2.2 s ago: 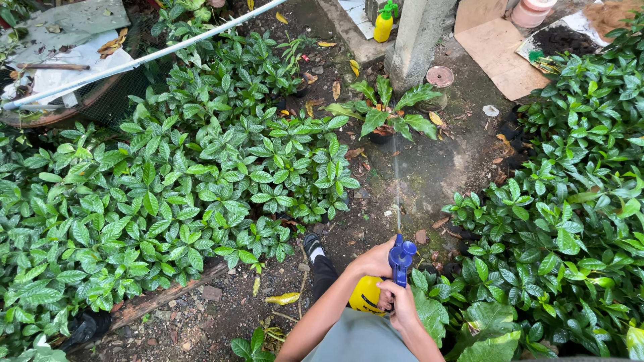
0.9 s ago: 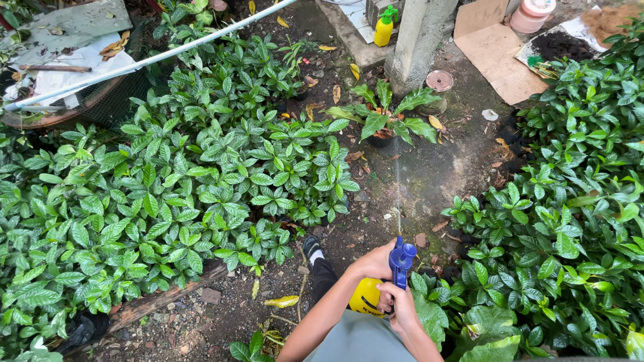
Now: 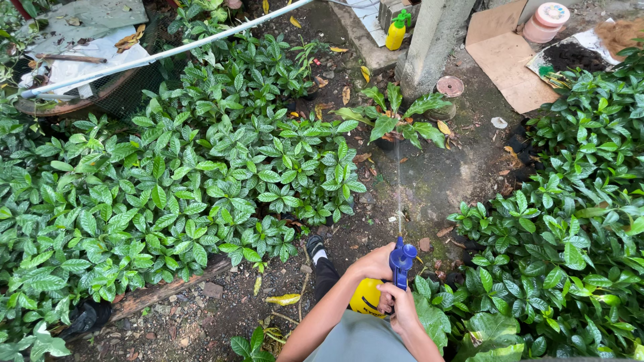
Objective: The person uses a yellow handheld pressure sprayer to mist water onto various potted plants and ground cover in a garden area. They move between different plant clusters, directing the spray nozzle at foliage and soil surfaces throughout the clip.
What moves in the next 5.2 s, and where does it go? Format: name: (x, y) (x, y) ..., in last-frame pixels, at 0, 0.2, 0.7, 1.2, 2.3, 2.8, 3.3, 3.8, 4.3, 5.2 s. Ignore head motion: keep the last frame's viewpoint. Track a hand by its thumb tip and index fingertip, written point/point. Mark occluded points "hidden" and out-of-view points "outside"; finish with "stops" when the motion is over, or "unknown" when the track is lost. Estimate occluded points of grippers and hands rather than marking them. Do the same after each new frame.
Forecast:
yellow pressure sprayer with blue pump head: (385, 286) (385, 285) (384, 285) (386, 284) (384, 283) (385, 283) (387, 283) (396, 292) (390, 295) (326, 304)
left hand: (400, 279)/(401, 254) (399, 278)/(400, 253) (401, 280)/(401, 253) (402, 278)/(404, 252) (400, 277)/(399, 253) (402, 277)/(401, 252) (402, 277)/(401, 253) (411, 288)/(412, 264) (405, 292)/(409, 264) (342, 305)/(342, 279)
right hand: (381, 286)/(392, 297) (381, 286)/(391, 297) (380, 286)/(391, 296) (381, 285)/(392, 295) (380, 284)/(391, 294) (381, 284)/(392, 294) (382, 284)/(393, 294) (392, 293)/(403, 304) (385, 296)/(395, 307) (318, 317)/(319, 319)

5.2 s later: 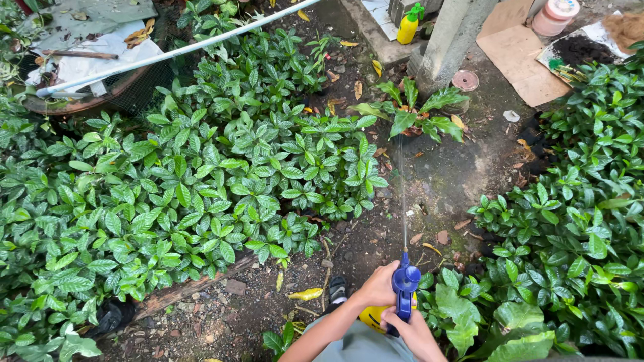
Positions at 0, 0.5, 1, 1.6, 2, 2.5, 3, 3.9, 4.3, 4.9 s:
yellow pressure sprayer with blue pump head: (392, 301) (382, 316) (382, 320) (386, 325) (382, 321) (387, 319) (410, 320) (492, 321) (517, 329) outside
left hand: (414, 301)/(407, 275) (399, 316)/(411, 298) (396, 326)/(403, 296) (399, 335)/(401, 308) (393, 334)/(405, 312) (395, 332)/(411, 304) (419, 333)/(428, 310) (517, 336)/(528, 308) (526, 346)/(541, 329) outside
right hand: (384, 313)/(383, 315) (377, 286)/(388, 289) (405, 270)/(421, 293) (420, 290)/(432, 312) (384, 288)/(397, 307) (397, 285)/(411, 307) (463, 320)/(450, 321) (480, 329)/(466, 336) (531, 360)/(479, 336) outside

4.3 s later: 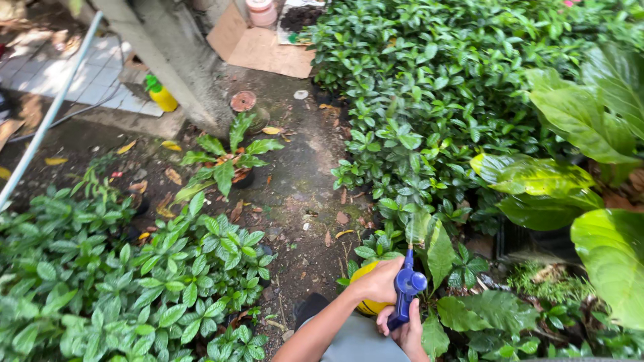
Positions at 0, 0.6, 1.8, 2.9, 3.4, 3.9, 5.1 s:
yellow pressure sprayer with blue pump head: (394, 288) (446, 322) (327, 276) (311, 259) (314, 262) (318, 293) outside
left hand: (406, 296)/(404, 272) (460, 339)/(481, 323) (319, 283)/(342, 266) (303, 269)/(334, 247) (305, 269)/(330, 253) (300, 295)/(321, 295) outside
right hand: (419, 299)/(381, 320) (450, 360)/(403, 341) (314, 304)/(296, 287) (305, 288)/(285, 275) (299, 284)/(286, 275) (290, 291)/(298, 294) outside

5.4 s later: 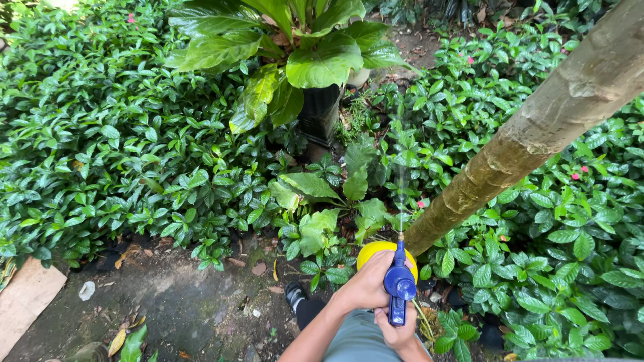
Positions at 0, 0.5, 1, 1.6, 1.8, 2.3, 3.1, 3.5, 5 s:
yellow pressure sprayer with blue pump head: (393, 277) (391, 271) (387, 275) (398, 283) (395, 282) (391, 281) (380, 289) (376, 290) (403, 314)
left hand: (403, 292)/(408, 266) (397, 288)/(405, 261) (395, 290)/(401, 263) (406, 300)/(411, 273) (407, 295)/(406, 271) (401, 291)/(398, 271) (370, 298)/(383, 263) (370, 280)/(374, 269) (415, 285)/(412, 287)
right hand: (379, 311)/(378, 317) (378, 303)/(379, 305) (377, 308)/(376, 311) (386, 314)/(385, 321) (384, 313)/(384, 323) (379, 311)/(381, 318) (396, 293)/(380, 317) (381, 295)/(383, 321) (416, 311)/(403, 332)

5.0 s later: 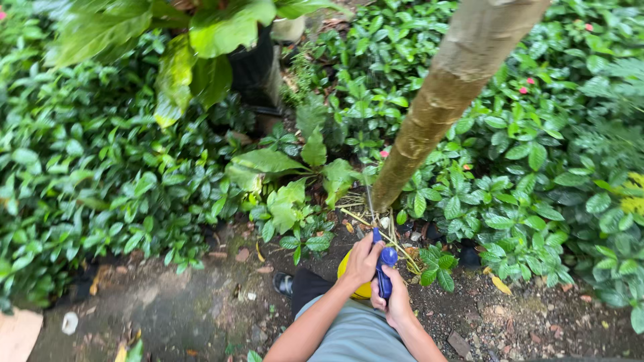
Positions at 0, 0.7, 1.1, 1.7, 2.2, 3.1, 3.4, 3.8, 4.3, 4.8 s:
yellow pressure sprayer with blue pump head: (375, 273) (305, 330) (285, 353) outside outside outside outside outside outside outside
left hand: (381, 243)/(380, 244) (308, 319)/(307, 315) (283, 355)/(286, 346) outside/(314, 351) outside/(370, 361) outside outside outside outside outside
right hand: (387, 266)/(379, 289) (324, 335)/(320, 359) (307, 361)/outside outside outside outside outside outside outside outside

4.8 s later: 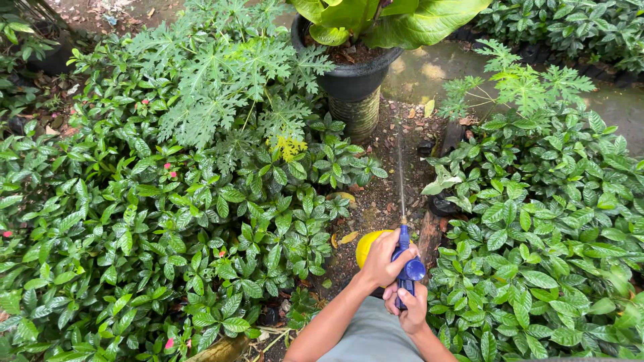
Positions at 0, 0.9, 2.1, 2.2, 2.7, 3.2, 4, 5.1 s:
yellow pressure sprayer with blue pump head: (396, 261) (434, 194) (467, 165) stops
left hand: (414, 251)/(409, 247) (453, 174)/(446, 174) (472, 137)/(467, 144) (470, 138)/(464, 143) (466, 136)/(462, 140) (462, 136)/(457, 144) (488, 137)/(479, 137) (487, 137)/(480, 136)
right hand: (404, 291)/(389, 295) (446, 220)/(427, 231) (475, 175)/(460, 193) (475, 174)/(460, 192) (472, 179)/(464, 184) (468, 185)/(461, 189) (469, 201)/(467, 204) (471, 200)/(469, 203)

